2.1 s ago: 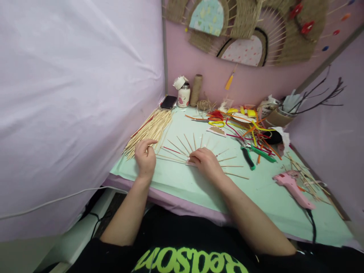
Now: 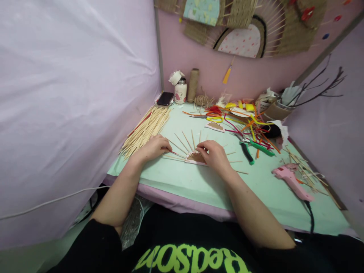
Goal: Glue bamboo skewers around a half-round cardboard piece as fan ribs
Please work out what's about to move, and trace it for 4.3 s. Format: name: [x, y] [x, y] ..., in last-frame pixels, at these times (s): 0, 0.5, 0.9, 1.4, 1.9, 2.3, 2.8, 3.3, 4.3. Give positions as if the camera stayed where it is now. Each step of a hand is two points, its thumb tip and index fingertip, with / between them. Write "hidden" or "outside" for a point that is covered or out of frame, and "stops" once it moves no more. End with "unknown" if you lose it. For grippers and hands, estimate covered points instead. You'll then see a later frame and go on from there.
pink hot glue gun: [291, 180] [291, 180] [291, 180] [291, 180] [291, 180] [291, 180] [298, 174] outside [249, 155]
left hand: [170, 150]/[172, 153] [171, 150]/[172, 154] [161, 134]/[164, 133] [161, 160]/[165, 155] [194, 185]/[202, 186] [195, 184]/[202, 184] [197, 184]/[202, 185] [197, 185]/[204, 186] [188, 141]/[189, 144]
right hand: [197, 147]/[196, 150] [198, 148]/[196, 151] [198, 148]/[197, 151] [232, 150]/[231, 147] unknown

